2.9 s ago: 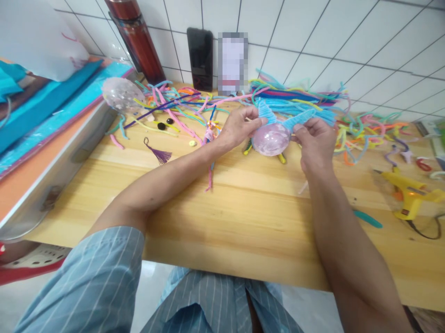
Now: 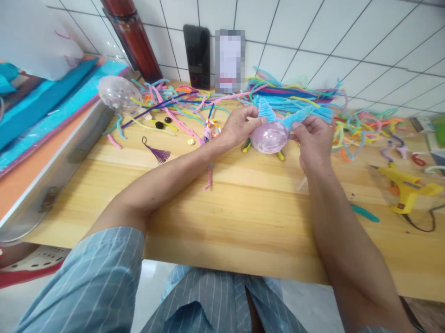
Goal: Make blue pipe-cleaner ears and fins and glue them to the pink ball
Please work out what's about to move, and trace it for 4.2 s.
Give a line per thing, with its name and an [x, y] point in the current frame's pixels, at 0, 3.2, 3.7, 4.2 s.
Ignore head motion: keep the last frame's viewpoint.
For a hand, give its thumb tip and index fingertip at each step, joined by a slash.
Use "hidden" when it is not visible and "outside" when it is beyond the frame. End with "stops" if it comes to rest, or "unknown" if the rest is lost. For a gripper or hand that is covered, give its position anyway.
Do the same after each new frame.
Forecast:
blue pipe-cleaner triangle ear: [266, 110] [243, 127] stops
blue pipe-cleaner triangle ear: [296, 117] [318, 165] [304, 165] [319, 179]
right hand: [290, 119]/[299, 128] [309, 169]/[318, 176] [304, 171]/[311, 179] [321, 185]/[310, 185]

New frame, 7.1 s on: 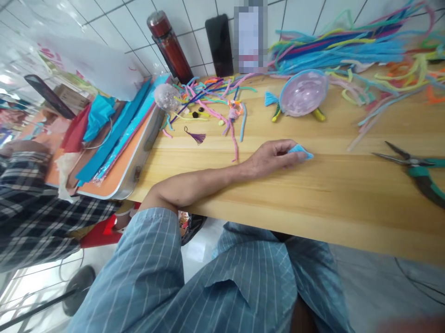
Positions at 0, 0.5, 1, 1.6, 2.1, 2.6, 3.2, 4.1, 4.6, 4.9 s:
blue pipe-cleaner triangle ear: [301, 152] [306, 154] [300, 150] [308, 136] [309, 140] [308, 134] [311, 132] [313, 134] stops
yellow hot glue gun: outside outside outside outside [405, 121] [391, 129] [394, 131] [395, 129] stops
left hand: [318, 157]/[301, 161] [316, 157]/[300, 163] [313, 154]/[301, 161] [325, 137]/[310, 145] [321, 142]/[308, 144] [317, 132]/[309, 138] [315, 130]/[311, 134] [318, 130]/[308, 137] stops

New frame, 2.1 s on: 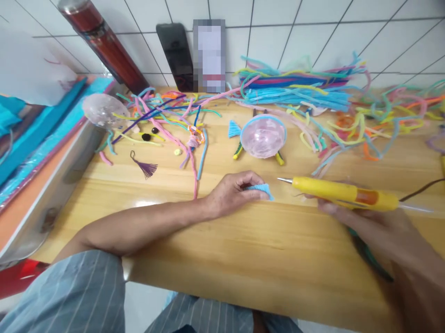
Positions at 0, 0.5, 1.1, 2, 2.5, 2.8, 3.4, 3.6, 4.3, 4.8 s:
yellow hot glue gun: [344, 194] [333, 198] [336, 198] [337, 196] [335, 195] [335, 194] [334, 194] [335, 193] stops
left hand: [272, 199]/[262, 193] [268, 188]/[263, 186] [267, 186]/[264, 183] [269, 187]/[262, 186] [269, 188]/[262, 187] [269, 188]/[262, 187] stops
right hand: [317, 204]/[318, 199] [312, 205]/[309, 202] [313, 206]/[309, 206] [311, 204]/[309, 203] [310, 202]/[306, 200] [310, 202]/[305, 202] [311, 202]/[310, 205] stops

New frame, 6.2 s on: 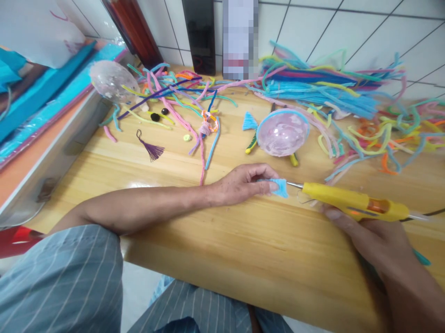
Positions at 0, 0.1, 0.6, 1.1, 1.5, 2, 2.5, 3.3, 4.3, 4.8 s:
blue pipe-cleaner triangle ear: [280, 188] [280, 188] [280, 188] [279, 187] [280, 188] [279, 185] [278, 179] stops
yellow hot glue gun: [355, 203] [356, 203] [357, 203] [355, 203] [361, 204] [369, 206] [363, 205] stops
left hand: [287, 191]/[277, 186] [288, 193]/[277, 186] [289, 192]/[277, 187] [287, 192]/[277, 187] [288, 193]/[276, 187] [286, 188]/[277, 184] [285, 185]/[274, 178] [284, 180]/[274, 174] stops
right hand: [322, 208]/[319, 208] [322, 208]/[319, 208] [321, 205]/[321, 206] [322, 205]/[320, 205] [322, 208]/[322, 203] [328, 210]/[326, 207] stops

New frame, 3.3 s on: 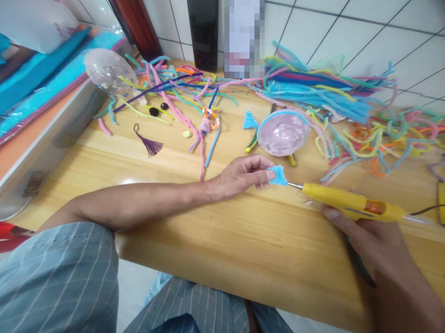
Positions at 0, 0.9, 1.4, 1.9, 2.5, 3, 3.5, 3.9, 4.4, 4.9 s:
blue pipe-cleaner triangle ear: [278, 175] [278, 175] [278, 175] [278, 175] [277, 172] [280, 181] [278, 183] [287, 182] [298, 180] [297, 167]
yellow hot glue gun: [353, 203] [355, 204] [357, 204] [358, 204] [351, 203] outside outside outside stops
left hand: [285, 179]/[274, 173] [285, 177]/[273, 174] [285, 178]/[273, 174] [285, 177]/[273, 174] [282, 171]/[272, 171] [283, 183]/[272, 180] [283, 185]/[268, 179] [297, 190]/[269, 181] [306, 194]/[270, 186] [302, 175]/[277, 174]

